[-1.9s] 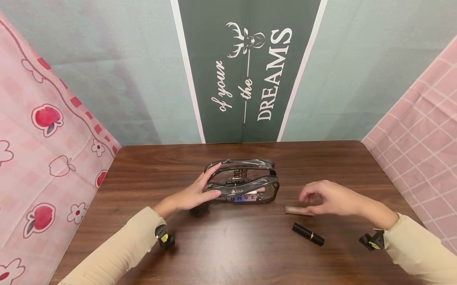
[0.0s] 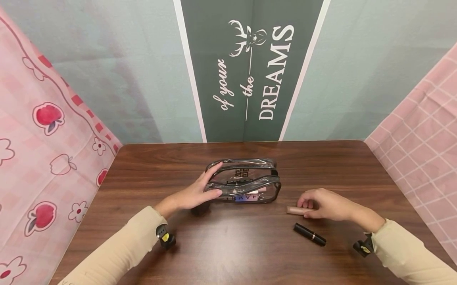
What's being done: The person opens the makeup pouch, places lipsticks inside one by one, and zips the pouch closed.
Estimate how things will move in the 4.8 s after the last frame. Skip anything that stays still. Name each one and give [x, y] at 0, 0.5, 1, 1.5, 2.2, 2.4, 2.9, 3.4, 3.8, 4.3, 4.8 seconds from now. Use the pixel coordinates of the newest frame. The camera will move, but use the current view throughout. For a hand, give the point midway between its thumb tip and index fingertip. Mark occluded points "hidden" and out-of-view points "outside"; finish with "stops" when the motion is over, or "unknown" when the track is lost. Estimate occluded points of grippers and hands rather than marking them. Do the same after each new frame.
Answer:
brown lipstick tube: [302, 211] [302, 211] [302, 209] [305, 201] [308, 192] [309, 189] [309, 181] [310, 173] [305, 171] [296, 168] [284, 167]
right hand: [307, 215] [307, 215] [309, 211] [312, 204] [316, 195] [318, 192] [318, 183] [319, 176] [314, 173] [306, 170] [292, 169]

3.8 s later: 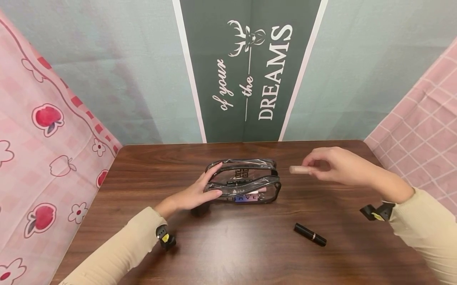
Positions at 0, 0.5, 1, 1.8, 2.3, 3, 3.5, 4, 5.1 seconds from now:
brown lipstick tube: [305, 170] [296, 167] [283, 167] [257, 170] [248, 173] [245, 176] hidden hidden hidden
right hand: [313, 172] [306, 169] [292, 168] [266, 172] [256, 175] [252, 177] [252, 176] [256, 179] [295, 193]

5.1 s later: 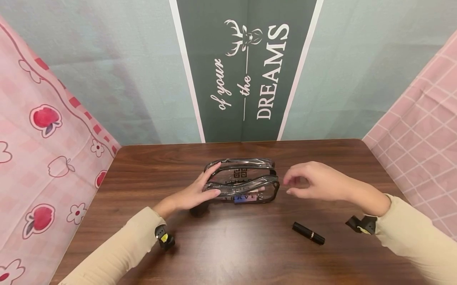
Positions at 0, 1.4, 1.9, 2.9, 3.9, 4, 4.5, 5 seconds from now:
black lipstick with gold band: [308, 233] [308, 233] [308, 230] [305, 222] [309, 191] [309, 189] [313, 181] [315, 180]
right hand: [292, 192] [322, 245] [320, 238] [314, 227] [319, 196] [319, 193] [322, 185] [325, 184]

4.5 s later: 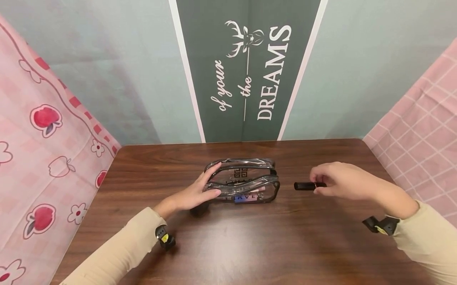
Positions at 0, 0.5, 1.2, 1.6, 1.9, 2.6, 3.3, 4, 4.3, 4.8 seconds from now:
black lipstick with gold band: [311, 186] [313, 185] [309, 171] [298, 167] [291, 164] [271, 164] [255, 164] [241, 167] [241, 169] hidden
right hand: [321, 190] [324, 189] [319, 176] [307, 170] [301, 168] [281, 168] [264, 167] [250, 172] stops

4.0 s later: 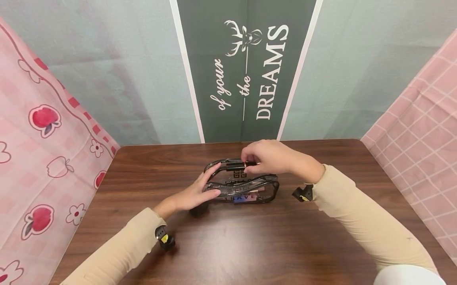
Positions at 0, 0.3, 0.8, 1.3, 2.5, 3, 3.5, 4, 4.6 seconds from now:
right hand: [251, 170] [249, 170] [249, 169] [252, 169] [271, 166] [282, 165] [289, 173] [285, 180] [287, 183]

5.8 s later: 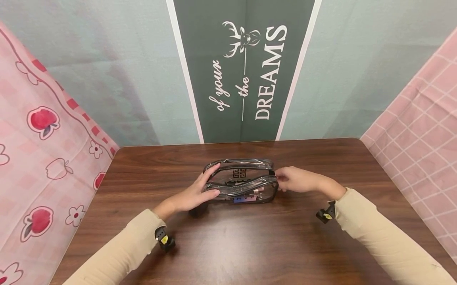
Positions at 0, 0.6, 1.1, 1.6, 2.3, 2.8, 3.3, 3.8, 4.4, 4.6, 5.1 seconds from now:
left hand: [224, 178] [223, 178] [223, 178] [232, 172] [235, 176] [235, 176] unknown
right hand: [282, 187] [282, 190] [283, 189] [284, 187] [286, 187] [289, 184] [290, 178] [286, 176] [280, 173] [277, 173] [270, 171]

